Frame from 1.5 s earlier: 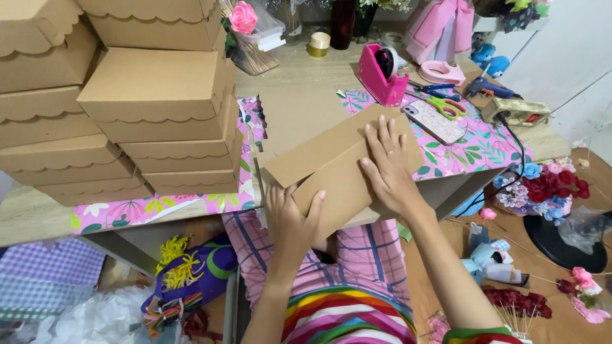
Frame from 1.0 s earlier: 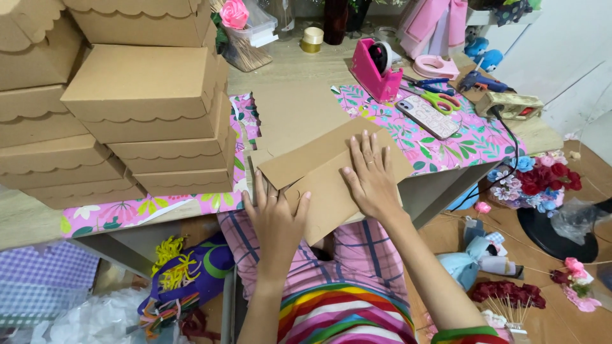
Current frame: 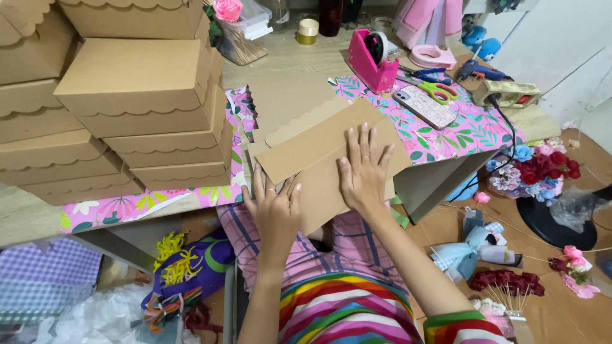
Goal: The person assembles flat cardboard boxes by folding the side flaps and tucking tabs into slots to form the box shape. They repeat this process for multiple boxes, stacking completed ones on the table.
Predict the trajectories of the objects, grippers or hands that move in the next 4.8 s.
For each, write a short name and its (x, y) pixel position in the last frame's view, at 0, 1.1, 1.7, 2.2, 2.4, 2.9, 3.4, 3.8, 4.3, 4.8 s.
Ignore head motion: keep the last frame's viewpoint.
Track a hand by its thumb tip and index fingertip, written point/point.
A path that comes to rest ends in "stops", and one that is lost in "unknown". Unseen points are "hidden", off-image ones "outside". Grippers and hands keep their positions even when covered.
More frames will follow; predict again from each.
flat brown cardboard box blank: (330, 162) (331, 163) (355, 160) (368, 173) (359, 167) (348, 184) (351, 185) (352, 158) (336, 148) (331, 147)
left hand: (298, 188)/(292, 181) (297, 180)/(291, 180) (383, 228)/(405, 191) (320, 204)/(335, 188) (314, 204)/(326, 185) (301, 212)/(321, 192) (289, 211)/(315, 197) (325, 205)/(310, 201) (329, 183)/(303, 191) (326, 190)/(294, 165)
right hand: (341, 158)/(349, 129) (386, 153)/(397, 133) (378, 210)/(382, 174) (435, 182)/(434, 175) (426, 157)/(435, 150) (415, 173)/(420, 144) (391, 231)/(377, 214) (386, 183)/(395, 176) (378, 162)/(394, 143) (333, 156)/(345, 127)

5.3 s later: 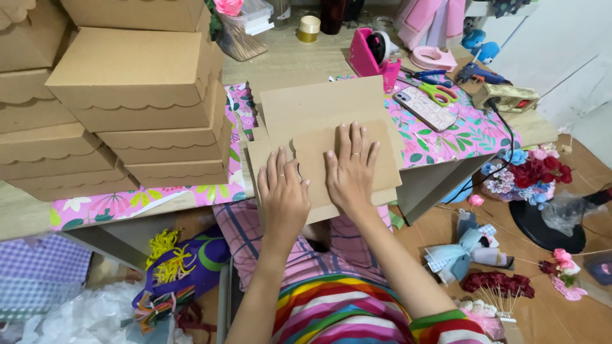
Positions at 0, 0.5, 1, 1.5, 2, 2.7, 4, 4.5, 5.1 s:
flat brown cardboard box blank: (333, 143) (330, 144) (331, 144) (323, 140) (319, 139) (319, 134) (319, 133) (326, 132) (318, 132)
left hand: (308, 181)/(296, 163) (311, 181)/(298, 164) (309, 180)/(301, 163) (300, 174)/(304, 180) (324, 222)/(325, 204) (323, 197)/(307, 194) (302, 206)/(302, 176) (282, 205)/(302, 173) (288, 203)/(298, 172)
right hand: (329, 153)/(342, 125) (375, 139)/(384, 120) (379, 140)/(399, 115) (412, 147)/(429, 139) (372, 203)/(369, 196) (356, 174)/(351, 159) (374, 139)/(390, 121) (304, 169)/(318, 139) (347, 182)/(350, 161)

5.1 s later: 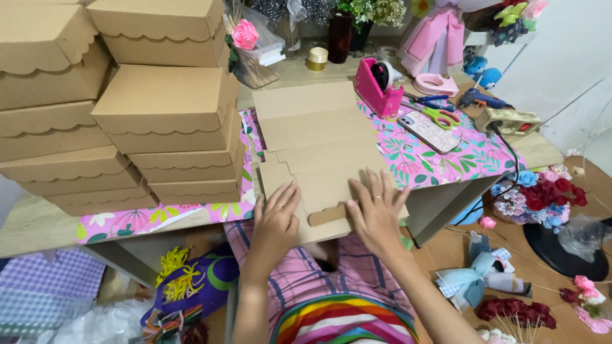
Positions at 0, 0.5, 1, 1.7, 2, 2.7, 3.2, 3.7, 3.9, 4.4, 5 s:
flat brown cardboard box blank: (320, 153) (328, 157) (333, 172) (366, 147) (351, 159) (347, 156) (349, 152) (350, 155) (348, 156) (353, 156) (366, 179)
left hand: (291, 220)/(301, 190) (330, 232)/(323, 202) (343, 261)/(356, 260) (331, 217)/(328, 223) (294, 210)/(303, 206) (294, 217)/(306, 199) (301, 210)/(304, 192) (303, 212)/(306, 197) (297, 214)/(310, 200) (329, 227)/(315, 192) (323, 214)/(312, 215)
right hand: (348, 201)/(351, 181) (384, 221)/(385, 220) (411, 175)/(408, 170) (422, 170)/(428, 164) (413, 186)/(434, 166) (312, 213)/(310, 210) (298, 209)/(315, 165) (325, 218)/(323, 176) (348, 216)/(339, 188) (336, 212)/(333, 182) (329, 210)/(339, 212)

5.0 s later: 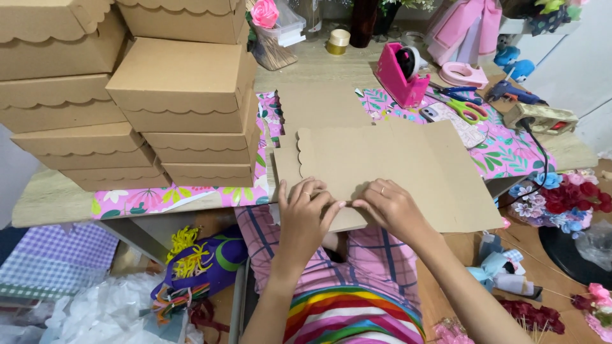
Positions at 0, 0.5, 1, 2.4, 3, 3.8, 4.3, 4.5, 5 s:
flat brown cardboard box blank: (392, 172) (387, 165) (387, 161) (375, 161) (377, 165) (381, 163) (375, 161) (376, 163) (368, 163)
left hand: (344, 205)/(332, 206) (319, 195)/(319, 171) (317, 196)/(329, 179) (367, 206)/(368, 186) (357, 210)/(362, 193) (345, 207)/(353, 180) (349, 208)/(351, 182) (350, 209)/(351, 183) (339, 207)/(340, 187)
right hand: (351, 201)/(360, 204) (319, 172)/(308, 156) (333, 144)/(340, 129) (380, 200)/(371, 180) (395, 215)/(386, 207) (357, 160)/(370, 140) (357, 136)/(379, 118) (360, 129)/(382, 113) (426, 195)/(411, 173)

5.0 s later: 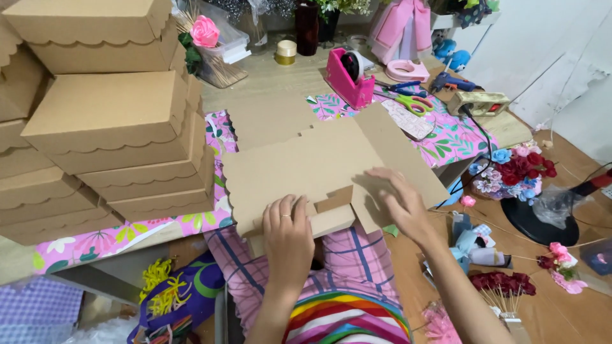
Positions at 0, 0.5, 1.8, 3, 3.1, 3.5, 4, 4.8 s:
flat brown cardboard box blank: (327, 170) (323, 179) (322, 179) (317, 188) (317, 188) (314, 193) (311, 189) (308, 188)
left hand: (306, 217)/(304, 197) (356, 228)/(355, 202) (343, 228)/(337, 198) (341, 240)/(336, 211) (347, 239)/(339, 212) (387, 238)/(397, 204) (374, 219)/(377, 196) (373, 222)/(376, 197)
right hand: (386, 192)/(369, 174) (393, 226)/(380, 216) (330, 174)/(339, 145) (409, 186)/(411, 178) (413, 201)/(407, 190) (412, 200)/(416, 203) (420, 237)/(417, 212) (404, 208)/(405, 205)

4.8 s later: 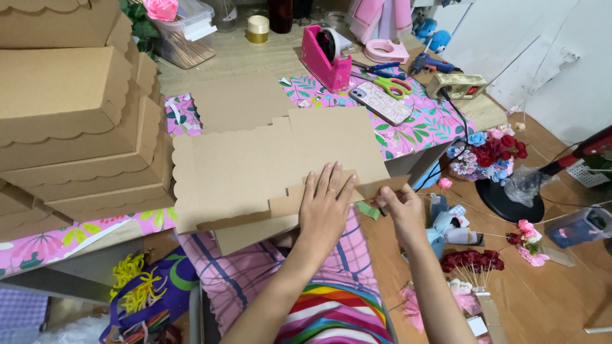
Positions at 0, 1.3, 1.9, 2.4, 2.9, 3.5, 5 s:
flat brown cardboard box blank: (285, 170) (286, 167) (293, 164) (306, 165) (351, 145) (302, 162) (287, 151)
left hand: (351, 203)/(354, 178) (349, 204)/(353, 177) (344, 213)/(356, 181) (355, 213)/(379, 187) (365, 220)/(379, 200) (321, 203)/(313, 176) (314, 189)/(306, 168)
right hand: (382, 188)/(382, 185) (386, 183)/(370, 194) (411, 186)/(389, 184) (393, 182)/(385, 175) (396, 192)/(400, 184) (352, 245)/(339, 227) (329, 198)/(321, 168)

